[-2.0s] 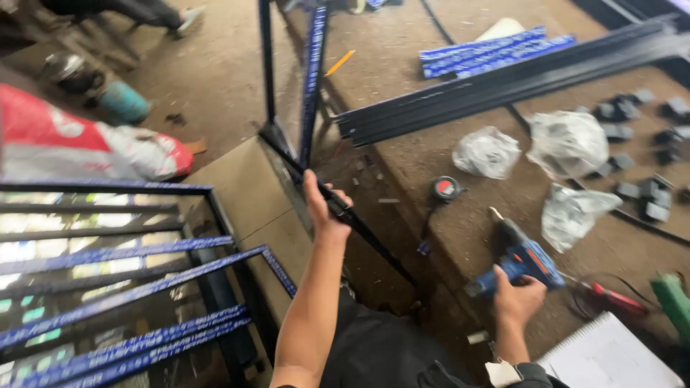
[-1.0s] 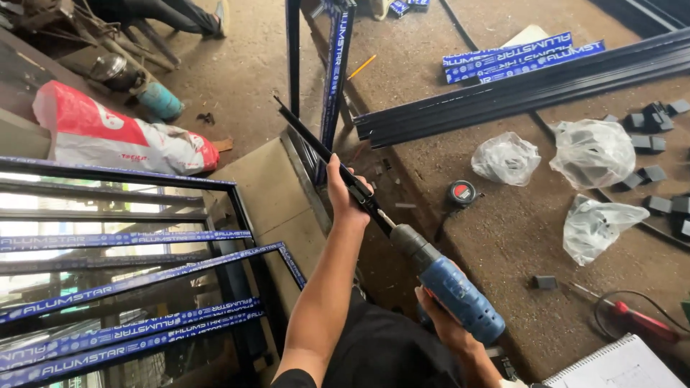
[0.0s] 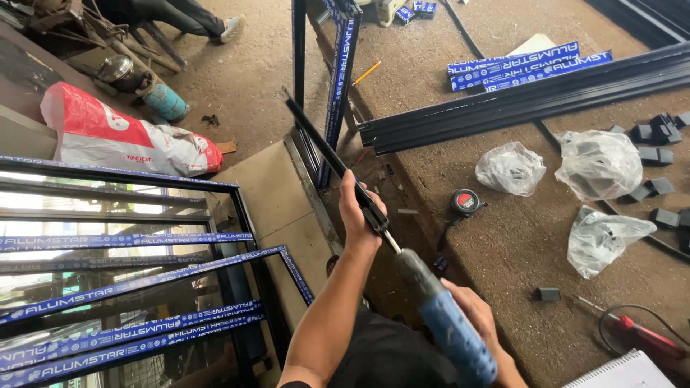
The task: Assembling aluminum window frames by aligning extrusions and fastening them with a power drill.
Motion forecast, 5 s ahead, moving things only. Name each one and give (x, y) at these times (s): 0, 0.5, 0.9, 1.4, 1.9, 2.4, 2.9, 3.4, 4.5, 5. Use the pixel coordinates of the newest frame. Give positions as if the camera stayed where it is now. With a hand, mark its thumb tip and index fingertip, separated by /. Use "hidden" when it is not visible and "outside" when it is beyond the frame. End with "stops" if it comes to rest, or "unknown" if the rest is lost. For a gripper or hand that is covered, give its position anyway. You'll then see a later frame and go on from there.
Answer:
blue cordless drill: (444, 318) (448, 355) (452, 355) (439, 359) (436, 350) (425, 321) (436, 334) (441, 340) (435, 351) (432, 351)
L-shaped black aluminum frame section: (337, 165) (353, 162) (356, 158) (348, 163) (344, 166) (358, 169) (364, 170) (369, 161) (344, 156) (348, 155)
left hand: (349, 174)/(366, 189) (392, 220)/(397, 229) (397, 233)/(404, 240) (384, 238)/(396, 242) (383, 232)/(387, 239) (388, 223)/(388, 237) (395, 219)/(393, 231) (387, 215)/(406, 233) (389, 225)/(393, 232) (391, 226)/(394, 235)
right hand: (448, 319)/(447, 284) (462, 359)/(451, 326) (461, 352)/(451, 328) (455, 368)/(443, 331) (450, 341)/(438, 328) (446, 326)/(439, 319) (453, 332)/(443, 313) (458, 355)/(448, 315) (446, 341)/(439, 318) (445, 343)/(438, 317)

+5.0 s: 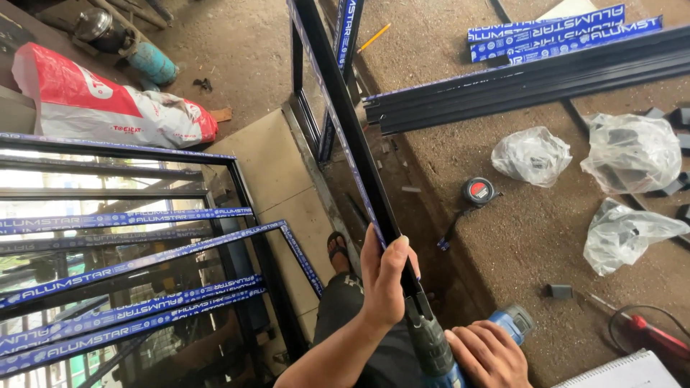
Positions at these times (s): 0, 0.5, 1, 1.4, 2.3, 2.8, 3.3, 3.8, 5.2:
blue cordless drill: (442, 372) (441, 372) (440, 373) (441, 371) (459, 361) (513, 247) (519, 254) stops
L-shaped black aluminum frame section: (356, 156) (355, 159) (355, 156) (355, 153) (324, 161) (371, 171) (423, 223) (382, 227) (347, 127)
left hand: (404, 242)/(407, 251) (405, 242)/(407, 247) (402, 246)/(407, 248) (404, 245)/(406, 253) (333, 165)/(350, 178) (387, 232)/(386, 218) (372, 264)/(371, 252) (318, 215)/(338, 210) (356, 120)/(359, 125)
right hand: (457, 361)/(448, 331) (460, 354)/(449, 330) (457, 362)/(447, 332) (458, 355)/(447, 330) (479, 358)/(462, 327) (510, 272)/(533, 243) (486, 264)/(506, 248) (400, 245)/(413, 233) (535, 67)/(554, 63)

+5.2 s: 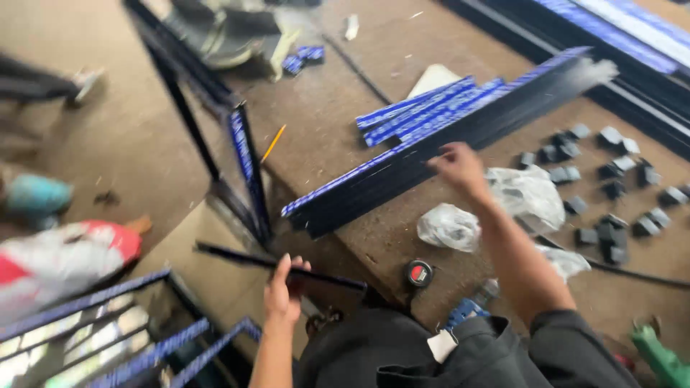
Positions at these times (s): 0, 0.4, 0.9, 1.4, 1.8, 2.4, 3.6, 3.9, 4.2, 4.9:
L-shaped black aluminum frame section: (280, 267) (255, 230) (242, 231) (223, 259) (237, 259) (207, 265) (139, 333) (200, 330) (258, 316) (312, 304)
long black aluminum extrusion: (458, 153) (458, 153) (458, 153) (458, 153) (453, 159) (475, 207) outside (419, 367) (427, 336) (418, 334)
left hand: (287, 259)/(292, 259) (251, 216)/(257, 220) (247, 215)/(251, 220) (220, 250)/(228, 253) (232, 250)/(244, 253) (209, 254)/(216, 260) (145, 325)/(149, 318) (198, 317)/(205, 310) (256, 305)/(265, 300) (320, 296)/(319, 295)
right hand: (430, 161)/(443, 150) (444, 108)/(475, 118) (452, 105)/(480, 110) (453, 140)/(480, 140) (427, 157)/(438, 164) (438, 224)/(452, 221) outside (386, 366)/(398, 354) (396, 313)/(402, 307) (411, 342)/(412, 339)

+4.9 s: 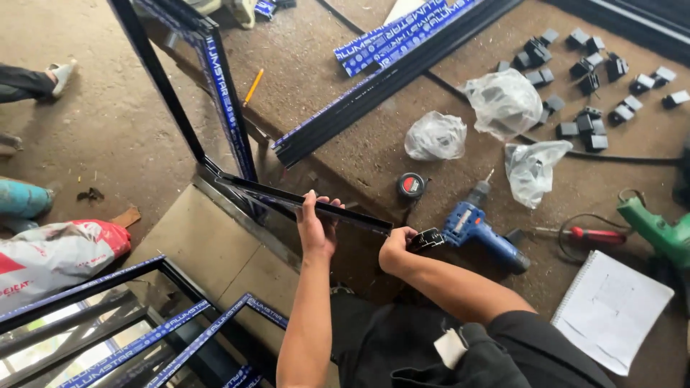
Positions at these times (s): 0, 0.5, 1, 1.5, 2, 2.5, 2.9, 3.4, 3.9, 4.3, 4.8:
L-shaped black aluminum frame section: (304, 203) (308, 195) (322, 192) (327, 185) (325, 176) (328, 179) (340, 185) (350, 179) (362, 179) (366, 180) (369, 177)
long black aluminum extrusion: (415, 246) (396, 256) (408, 252) (408, 254) (409, 254) (409, 255) (422, 254) (421, 250) (422, 251) (428, 255) (436, 253)
left hand: (310, 191)/(310, 196) (311, 181)/(308, 187) (329, 178)/(323, 184) (337, 173)/(334, 180) (336, 164)/(332, 171) (340, 169)/(337, 175) (358, 176)/(353, 181) (370, 171)/(361, 176) (422, 202)/(412, 218) (437, 217)/(429, 219) (418, 225)/(407, 224)
right hand: (409, 253)/(410, 252) (418, 236)/(410, 227) (415, 244)/(424, 220) (408, 244)/(421, 222) (408, 243)/(421, 222) (409, 242)/(422, 223) (427, 223)/(428, 216) (435, 222)/(433, 217) (424, 246)/(437, 224) (430, 245)/(438, 226) (442, 259)/(441, 228)

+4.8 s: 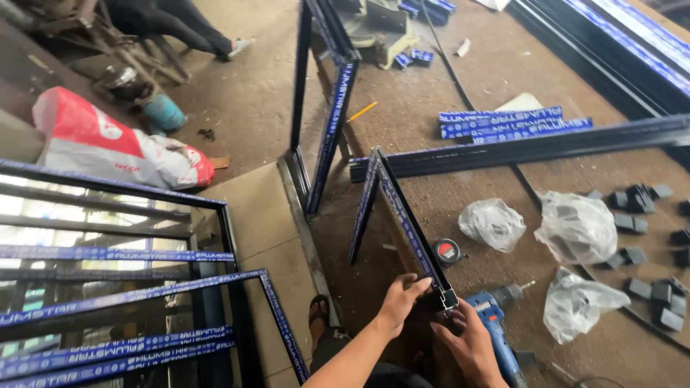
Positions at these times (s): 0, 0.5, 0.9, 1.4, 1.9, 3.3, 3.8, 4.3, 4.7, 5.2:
long black aluminum extrusion: (433, 318) (411, 311) stops
small black corner connector: hidden hidden hidden hidden hidden (645, 284) (648, 286) (633, 225) (443, 247) (447, 273)
left hand: (428, 279)/(420, 276) (335, 297)/(338, 303) (277, 201)/(287, 199) (367, 182)/(364, 177) (358, 320)/(356, 324) (643, 292)/(645, 289) (654, 292)/(657, 286) (628, 228)/(628, 220) (460, 265)/(452, 239) (464, 312)/(471, 295)
right hand: (434, 324)/(450, 299) (418, 358)/(427, 363) (368, 280)/(366, 271) (371, 196)/(365, 184) (358, 347)/(352, 326) unknown

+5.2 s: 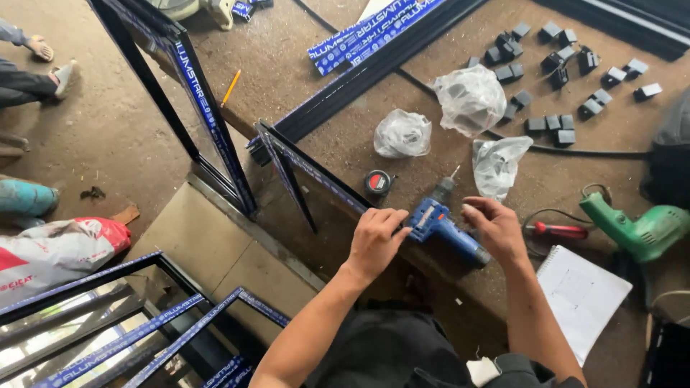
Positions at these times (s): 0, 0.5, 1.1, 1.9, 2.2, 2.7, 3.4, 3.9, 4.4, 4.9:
blue cordless drill: (436, 220) (436, 220) (436, 220) (436, 220) (436, 220) (436, 220) (444, 228) (519, 320) (512, 317) (488, 313)
small black corner connector: (378, 208) (394, 228) (389, 220) (406, 297) (425, 307) hidden hidden hidden hidden hidden
small screw: hidden hidden hidden hidden hidden (458, 255) (412, 265) (456, 250) (441, 252) (421, 253)
left hand: (411, 232)/(409, 214) (400, 233)/(403, 217) (405, 235)/(397, 212) (408, 297)/(407, 291) (432, 304)/(430, 299) (453, 259)/(453, 254) (410, 267)/(411, 263) (450, 237)/(452, 235) (436, 243)/(436, 239) (417, 248)/(422, 249)
right hand: (466, 209)/(465, 201) (521, 174)/(520, 170) (508, 167)/(505, 168) (510, 170)/(512, 175) (509, 172)/(508, 174) (466, 258)/(461, 234) (450, 256)/(458, 224) (488, 332)/(482, 313) (481, 333)/(472, 307) (465, 328)/(460, 310)

